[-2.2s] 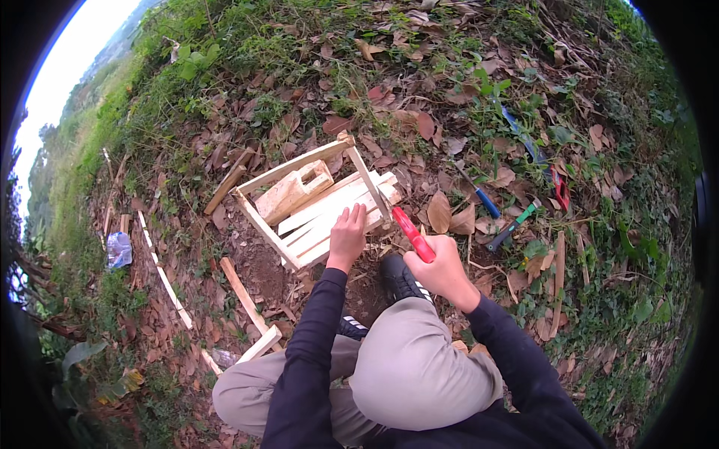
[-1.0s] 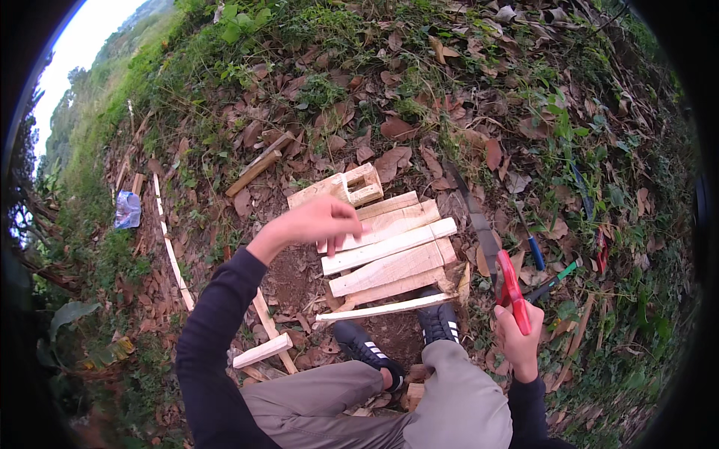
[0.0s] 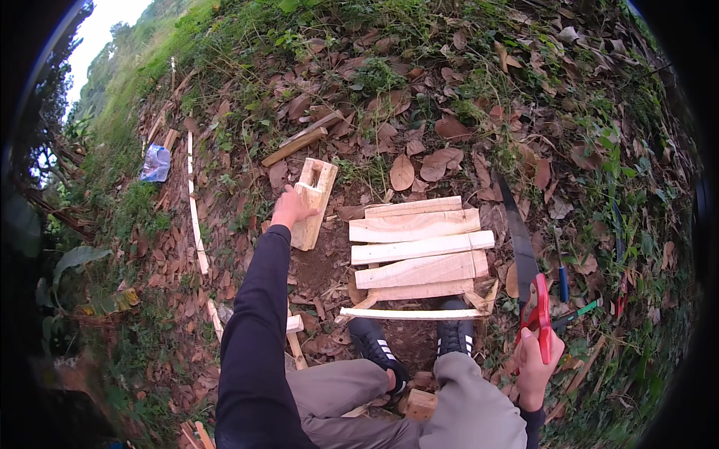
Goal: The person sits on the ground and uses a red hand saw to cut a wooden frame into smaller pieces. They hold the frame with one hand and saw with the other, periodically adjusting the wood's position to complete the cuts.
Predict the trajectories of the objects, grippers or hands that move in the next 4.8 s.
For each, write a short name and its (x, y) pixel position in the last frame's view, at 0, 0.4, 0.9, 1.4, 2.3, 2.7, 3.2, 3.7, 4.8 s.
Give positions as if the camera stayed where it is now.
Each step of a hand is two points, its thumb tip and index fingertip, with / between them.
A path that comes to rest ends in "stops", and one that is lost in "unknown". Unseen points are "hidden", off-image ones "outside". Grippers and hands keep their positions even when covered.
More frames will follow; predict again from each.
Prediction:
red-handled hand saw: (532, 281) (517, 295) (558, 344) (542, 346) (513, 342) (516, 335) (507, 309) (534, 284) (507, 215)
slatted wooden frame: (419, 251) (419, 251) (414, 241) (410, 231) (416, 222) (407, 222) (416, 240) (421, 226) (415, 224)
left hand: (320, 211)/(287, 186) (287, 230)/(283, 227) (433, 300)/(442, 265) (438, 215)/(428, 201) (436, 168)/(422, 155) (430, 154)/(447, 129) (467, 288)/(468, 288) (461, 225)/(467, 213) (446, 287)/(443, 251)
right hand: (526, 330)/(529, 346) (514, 337)/(518, 354) (535, 381)/(535, 396) (515, 388)/(517, 403) (500, 392)/(509, 403) (504, 385)/(508, 397) (501, 351)/(506, 364) (512, 320)/(513, 328) (477, 250)/(485, 245)

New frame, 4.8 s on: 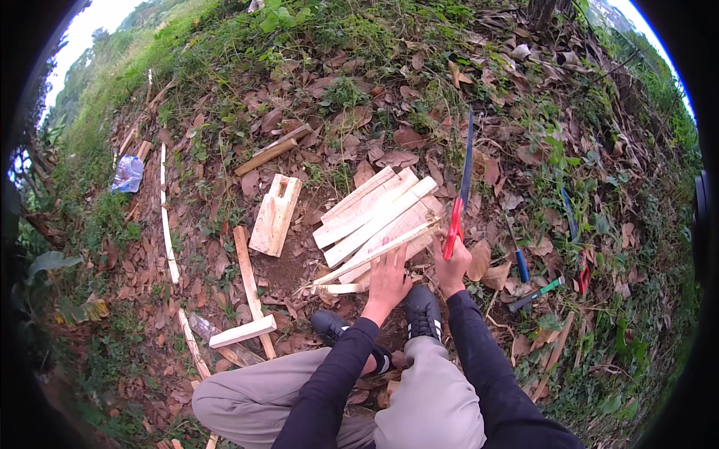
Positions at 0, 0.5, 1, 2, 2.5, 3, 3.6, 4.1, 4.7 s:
red-handled hand saw: (460, 204) (450, 207) (446, 177) (467, 286) (471, 254) (474, 228) (464, 279) (453, 243) (448, 237)
slatted wooden frame: (376, 228) (370, 227) (360, 208) (372, 208) (373, 197) (367, 187) (376, 213) (370, 214) (374, 210)
left hand: (410, 278)/(404, 243) (387, 264)/(400, 240) (370, 230)/(383, 206) (382, 227)/(392, 208) (379, 215)/(391, 197) (398, 205)/(396, 181) (388, 236)/(398, 213) stops
right hand: (435, 238)/(442, 232) (422, 244)/(429, 243) (421, 214)/(434, 215) (463, 324)/(468, 337) (467, 291)/(470, 313) (476, 260)/(490, 259) (462, 312)/(478, 280) (447, 276)/(464, 247) (444, 277)/(460, 250)

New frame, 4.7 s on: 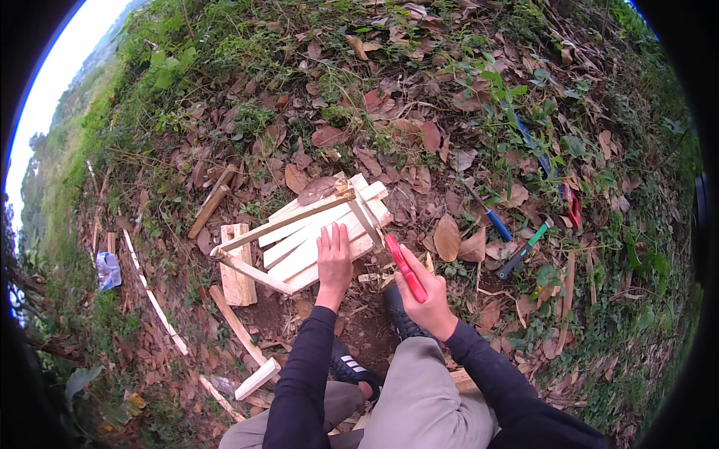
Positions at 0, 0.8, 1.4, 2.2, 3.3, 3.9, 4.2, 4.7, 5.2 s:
red-handled hand saw: (392, 242) (422, 271) (395, 242) (421, 270) (422, 268) (398, 237) (434, 287) (420, 257) (423, 225)
slatted wooden frame: (319, 229) (319, 232) (322, 226) (324, 229) (324, 221) (322, 224) (326, 227) (338, 229) (333, 216)
left hand: (342, 250)/(342, 225) (347, 249)/(347, 225) (343, 253)/(344, 224) (345, 256)/(347, 229) (344, 248)/(346, 219) (344, 252)/(347, 221) (344, 252)/(347, 222) (352, 255)/(364, 227) (361, 231)/(367, 207)
right hand: (403, 286)/(409, 252) (428, 302)/(434, 270) (407, 284)/(414, 251) (425, 302)/(432, 268) (426, 303)/(433, 270) (408, 283)/(416, 249) (433, 314)/(442, 281) (421, 296)/(438, 258) (430, 270)/(438, 272)

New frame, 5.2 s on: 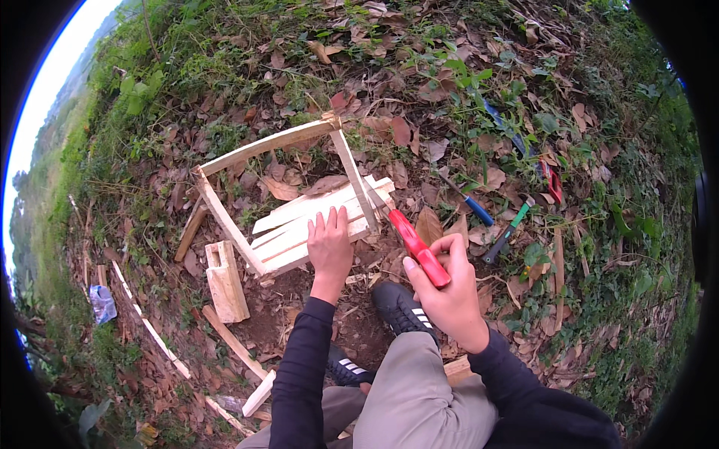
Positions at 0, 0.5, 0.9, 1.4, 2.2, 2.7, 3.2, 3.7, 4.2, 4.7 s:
red-handled hand saw: (398, 220) (411, 256) (408, 260) (413, 259) (456, 310) (480, 303) (483, 288) (484, 283) (479, 278) (493, 265)
slatted wooden frame: (312, 221) (319, 230) (320, 227) (324, 228) (296, 205) (301, 191) (308, 171) (306, 163) (300, 174) (308, 235)
left hand: (342, 233)/(344, 209) (351, 235)/(349, 216) (351, 236)/(351, 216) (353, 240)/(357, 216) (331, 195)/(338, 175) (329, 182)/(332, 164) (320, 155)/(315, 139) (318, 142)/(306, 124) (308, 153)/(299, 137) (283, 207)/(281, 186)
right hand: (410, 264)/(419, 265) (412, 296)/(422, 314) (419, 303)/(426, 319) (420, 310)/(426, 320) (471, 362)/(478, 365) (487, 362)/(490, 359) (485, 349)/(489, 346) (487, 344)/(490, 340) (484, 339)/(488, 337) (495, 323)/(499, 331)

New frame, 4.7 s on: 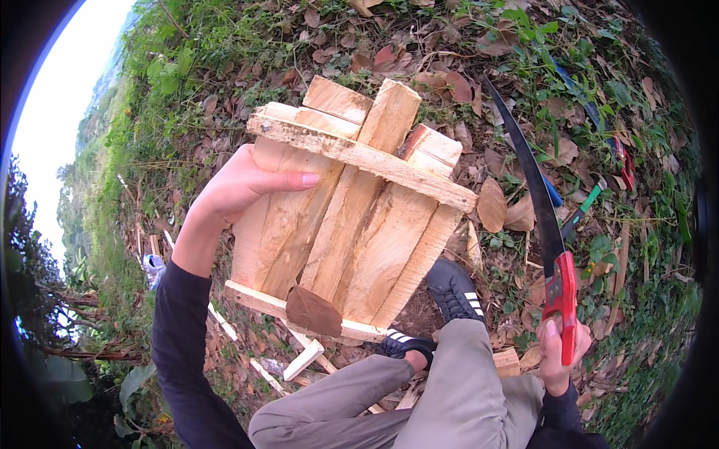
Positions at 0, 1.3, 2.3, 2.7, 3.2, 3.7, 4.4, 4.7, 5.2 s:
red-handled hand saw: (557, 258) (543, 259) (458, 263) (434, 241) (421, 232) (396, 214) (414, 236) (399, 230) (356, 204)
slatted wooden frame: (343, 213) (340, 234) (328, 206) (325, 207) (326, 209) (324, 206) (338, 211) (311, 202) (298, 195)
left hand: (310, 183)/(312, 156) (299, 226)/(305, 192) (335, 188)/(314, 174) (330, 184)/(312, 164) (330, 184)/(314, 164) (327, 183)/(311, 166) (347, 191)/(328, 168) (323, 186)/(302, 162) (314, 167)/(296, 156)
right hand: (548, 328)/(550, 339) (535, 330)/(540, 334) (470, 336)/(478, 330) (454, 313)/(462, 309) (446, 301)/(453, 296) (430, 281)/(439, 283) (432, 314)/(439, 315) (422, 298)/(433, 305) (376, 259)/(398, 272)

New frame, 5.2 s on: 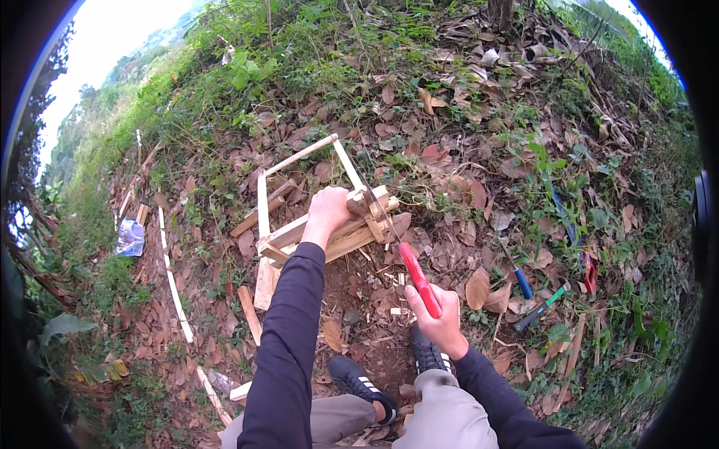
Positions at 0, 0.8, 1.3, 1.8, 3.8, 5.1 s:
red-handled hand saw: (406, 250) (410, 262) (406, 267) (417, 273) (402, 226) (388, 230)
slatted wooden frame: (334, 232) (336, 239) (335, 245) (342, 250) stops
left hand: (357, 215)/(345, 200) (361, 222)/(344, 207) (356, 228)/(338, 214) (364, 233)/(347, 220) (364, 239)/(350, 231) (363, 234)/(350, 220)
right hand: (408, 293)/(418, 308) (417, 310)/(424, 323) (417, 314)/(426, 326) (426, 323)/(435, 336) (414, 263)/(424, 278) (393, 263)/(404, 273)

